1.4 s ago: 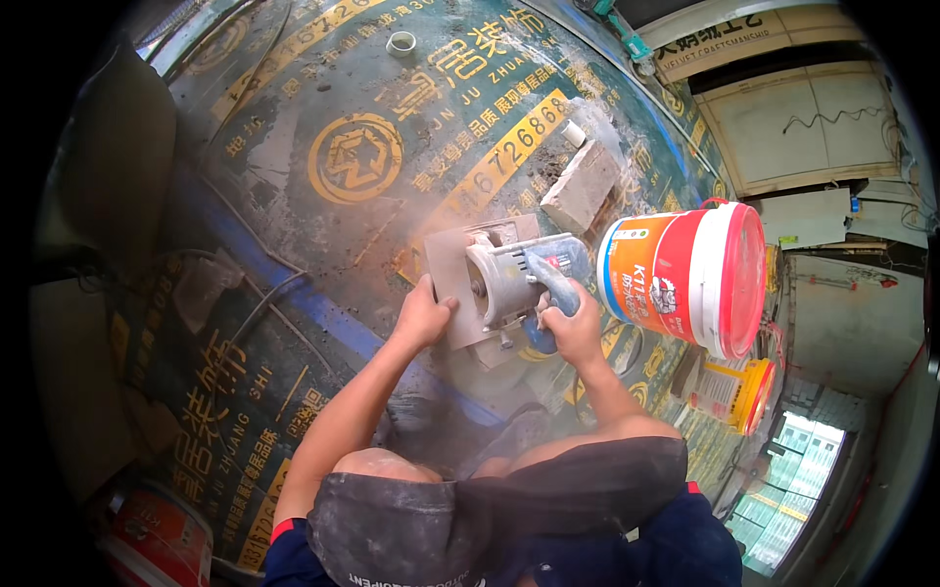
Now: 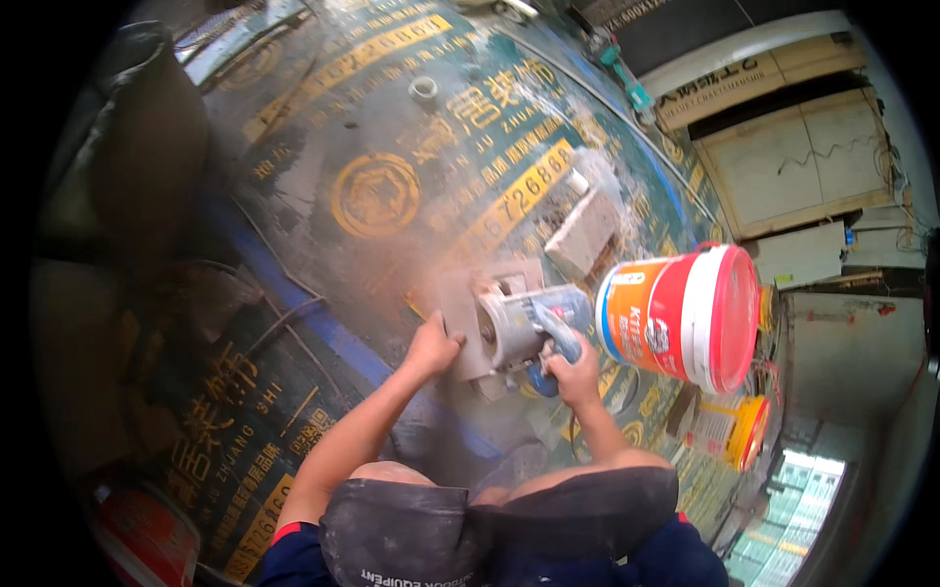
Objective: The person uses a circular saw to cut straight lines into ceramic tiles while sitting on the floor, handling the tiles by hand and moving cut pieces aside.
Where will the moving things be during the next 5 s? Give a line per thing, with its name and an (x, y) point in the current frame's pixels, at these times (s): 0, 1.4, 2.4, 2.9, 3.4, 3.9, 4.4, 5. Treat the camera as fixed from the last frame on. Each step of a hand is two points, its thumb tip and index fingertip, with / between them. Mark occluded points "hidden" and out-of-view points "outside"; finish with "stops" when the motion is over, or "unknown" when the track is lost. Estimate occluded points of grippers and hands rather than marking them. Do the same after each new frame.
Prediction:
blue and grey circular saw: (532, 326) (551, 306) (536, 295) stops
beige tile with square marking: (467, 326) (467, 360) (480, 363) stops
left hand: (459, 336)/(447, 319) (447, 320)/(438, 326) (453, 325)/(443, 326) stops
right hand: (551, 355)/(550, 346) (578, 341)/(577, 327) (557, 323)/(555, 313) stops

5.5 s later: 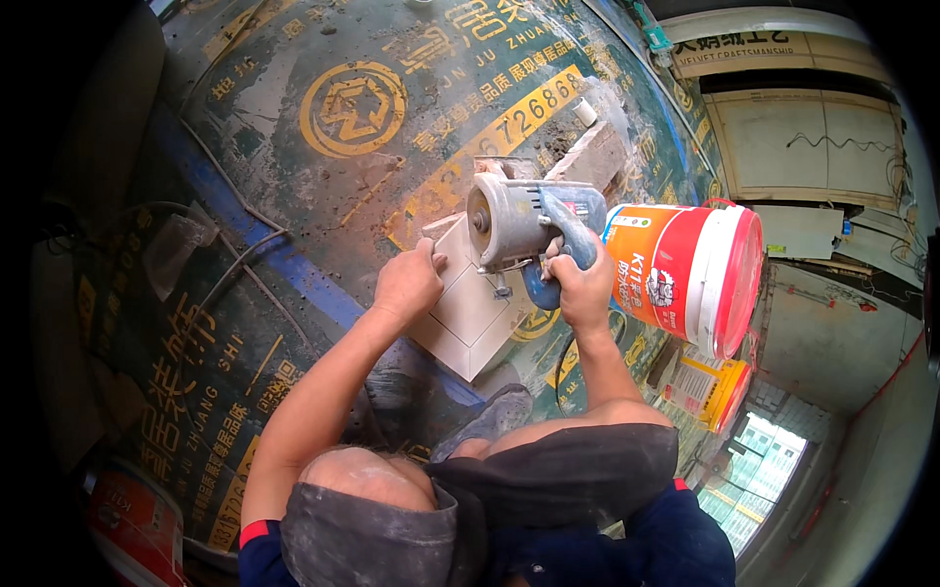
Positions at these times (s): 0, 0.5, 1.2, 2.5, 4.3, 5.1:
blue and grey circular saw: (533, 223) (533, 222) (532, 222) (531, 227) (528, 247) (592, 257)
right hand: (556, 258)/(556, 245) (557, 250)/(555, 244) (557, 250)/(555, 244) (555, 255)/(552, 247) (550, 278)/(550, 270) (626, 314)/(626, 292)

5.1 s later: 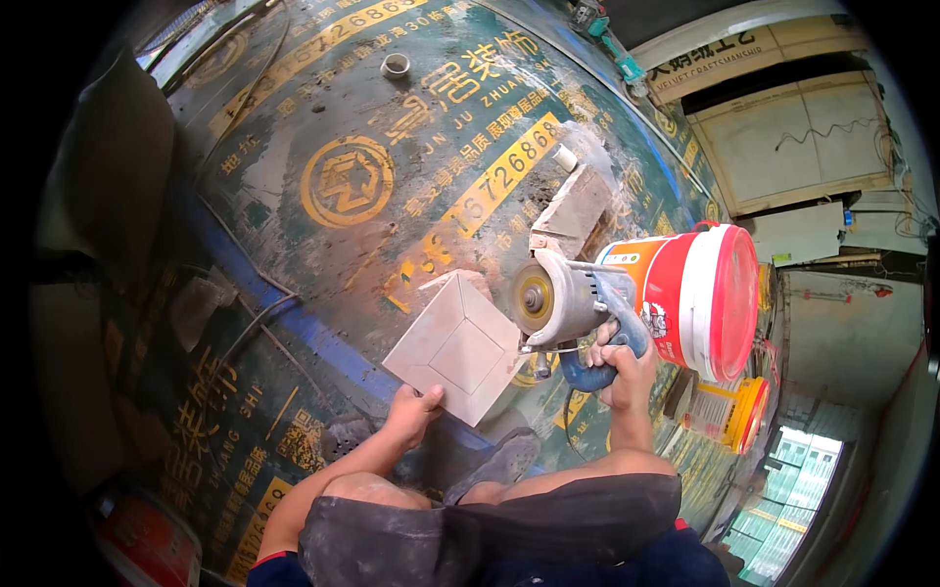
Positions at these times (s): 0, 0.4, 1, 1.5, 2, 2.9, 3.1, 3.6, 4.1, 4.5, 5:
blue and grey circular saw: (573, 301) (575, 304) (532, 290) (521, 287) (520, 287) stops
left hand: (437, 391)/(432, 376) (418, 334)/(412, 328) (444, 339)/(431, 337) stops
right hand: (610, 351)/(610, 329) (613, 350)/(611, 327) (564, 320)/(562, 306) (548, 317)/(547, 303) unknown

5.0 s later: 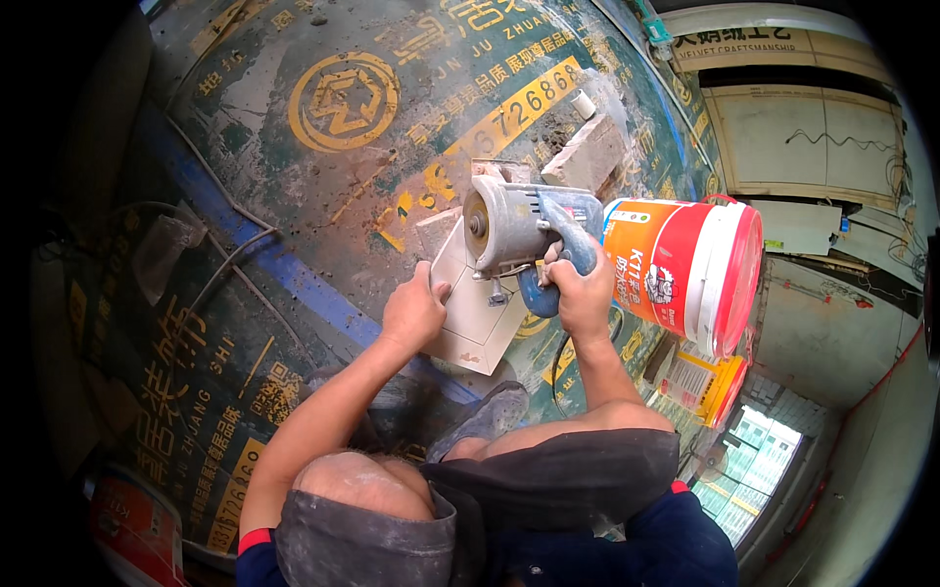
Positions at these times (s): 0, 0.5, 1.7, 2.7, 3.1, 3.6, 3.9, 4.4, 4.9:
blue and grey circular saw: (529, 229) (528, 226) (526, 233) (526, 244) (524, 249) (625, 274) (634, 334) (623, 336) (608, 303)
beige tile with square marking: (470, 302) (469, 303) hidden hidden (468, 307) (508, 334) stops
trapezoid beige tile piece: hidden hidden hidden hidden hidden (514, 269) (507, 274) (492, 230) (476, 293)
right hand: (556, 259)/(554, 252) (555, 257)/(553, 250) (551, 261)/(551, 254) (550, 275)/(549, 267) (548, 283)/(549, 272) (665, 336)/(664, 313) (668, 393)/(667, 368) (657, 390)/(657, 368) (629, 361)/(623, 313)

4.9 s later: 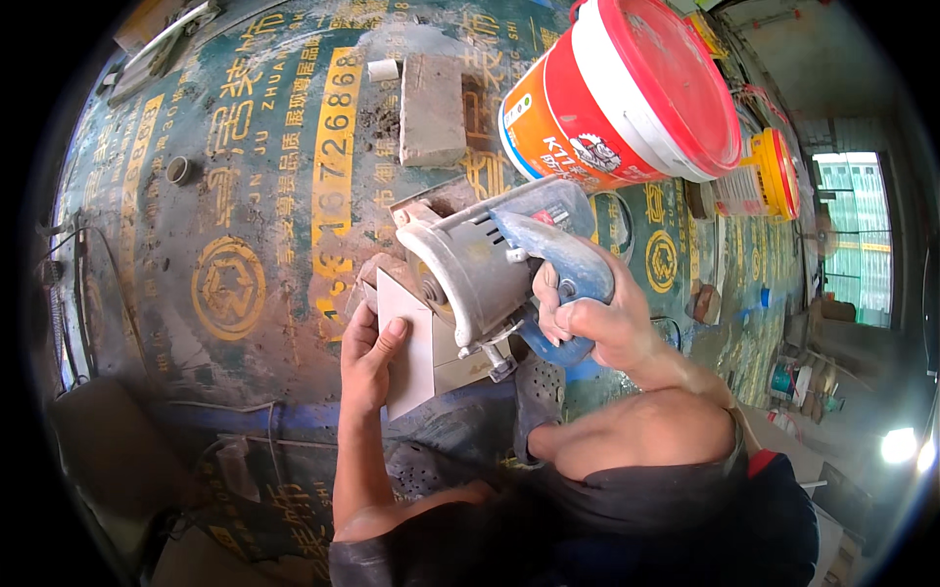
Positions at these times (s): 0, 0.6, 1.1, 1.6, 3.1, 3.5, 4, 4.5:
blue and grey circular saw: (496, 271) (512, 268) (507, 270) (508, 272) (493, 303) (496, 304) (491, 306) (483, 307)
trapezoid beige tile piece: (407, 342) (421, 337) (416, 341) (417, 343) (392, 321) (382, 325) (380, 321) (365, 323)
left hand: (399, 319)/(401, 304) (408, 310)/(405, 294) (399, 314)/(398, 296) (399, 318)/(398, 304) (368, 292)/(372, 296) (353, 295)/(359, 295) (348, 299)/(353, 300) (332, 305)/(337, 305)
right hand: (568, 313)/(532, 258) (572, 308)/(545, 259) (563, 311)/(528, 251) (558, 305)/(529, 264) (545, 323)/(515, 290) (544, 320)/(516, 287) (540, 318)/(515, 286) (556, 318)/(529, 286)

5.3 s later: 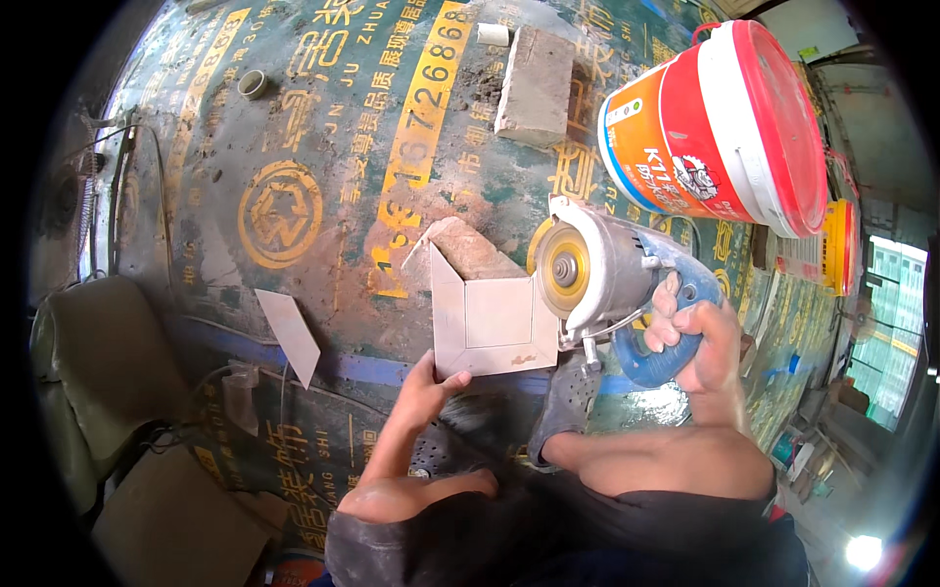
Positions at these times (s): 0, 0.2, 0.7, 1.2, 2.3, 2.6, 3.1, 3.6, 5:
blue and grey circular saw: (605, 276) (611, 278) (605, 273) (568, 255) (506, 215) stops
beige tile with square marking: (491, 317) (477, 303) (481, 335) (461, 316) stops
left hand: (462, 369)/(448, 359) (432, 342)/(430, 333) (459, 330)/(450, 307) (443, 301)/(426, 301) (463, 308)/(437, 305) stops
right hand: (686, 317)/(670, 286) (688, 322)/(677, 292) (691, 325)/(677, 293) (641, 303)/(621, 259) (555, 248)/(546, 227) (554, 247)/(543, 225) (554, 247)/(546, 225) (552, 243)/(546, 222) (548, 234)/(540, 217)

